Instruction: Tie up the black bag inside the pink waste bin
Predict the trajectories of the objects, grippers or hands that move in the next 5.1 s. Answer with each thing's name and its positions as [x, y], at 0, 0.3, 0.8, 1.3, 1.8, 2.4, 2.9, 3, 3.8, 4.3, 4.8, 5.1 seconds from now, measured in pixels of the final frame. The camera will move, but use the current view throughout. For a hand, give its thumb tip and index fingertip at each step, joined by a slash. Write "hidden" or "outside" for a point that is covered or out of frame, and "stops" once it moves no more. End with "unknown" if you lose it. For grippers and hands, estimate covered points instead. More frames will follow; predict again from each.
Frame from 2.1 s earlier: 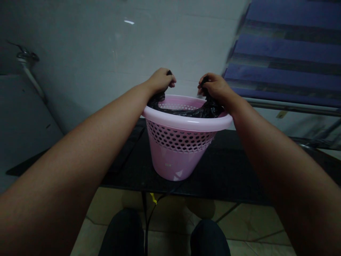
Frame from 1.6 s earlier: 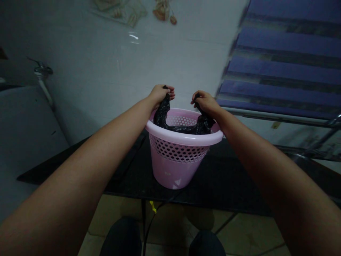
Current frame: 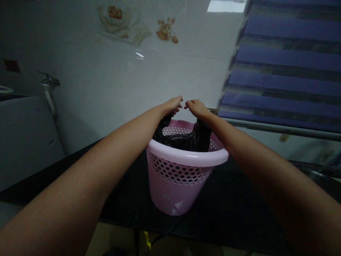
right hand: [188, 103]/[184, 109] [191, 102]/[185, 108] [189, 103]/[184, 103] [184, 100]/[185, 98] [186, 99]/[185, 95] [185, 100]/[185, 99] [183, 105]/[186, 99] [183, 104]/[186, 100] [184, 101]/[185, 103] [184, 104]/[184, 104] [185, 103]/[187, 101] [184, 103]/[185, 100]

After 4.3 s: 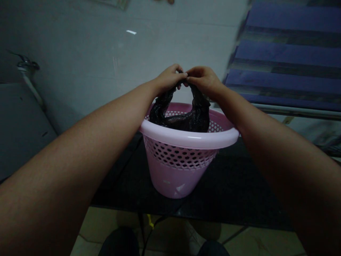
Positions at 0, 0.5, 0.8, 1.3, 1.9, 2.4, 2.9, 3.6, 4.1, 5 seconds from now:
left hand: [186, 76]/[187, 73] [187, 75]/[189, 74] [186, 76]/[189, 75] [186, 78]/[192, 79] [184, 76]/[190, 78] [184, 76]/[188, 76] [185, 73]/[188, 76] [184, 77]/[187, 73] [185, 80]/[187, 75] [183, 85]/[188, 79]
right hand: [184, 81]/[184, 80] [185, 79]/[188, 76] [183, 78]/[186, 74] [184, 74]/[187, 75] [184, 74]/[187, 74] [185, 73]/[188, 72] [183, 79]/[188, 76] [185, 78]/[187, 73] [187, 86]/[187, 84] [184, 75]/[187, 75]

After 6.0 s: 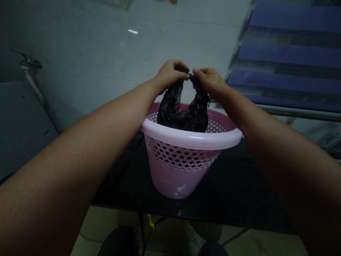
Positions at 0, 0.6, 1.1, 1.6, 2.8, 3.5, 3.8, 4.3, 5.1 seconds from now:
right hand: [189, 68]/[191, 80] [187, 70]/[188, 81] [186, 72]/[187, 81] [187, 76]/[187, 79] [186, 81]/[189, 80] [187, 80]/[189, 79] [188, 76]/[190, 78] [187, 77]/[190, 79] [185, 74]/[190, 78]

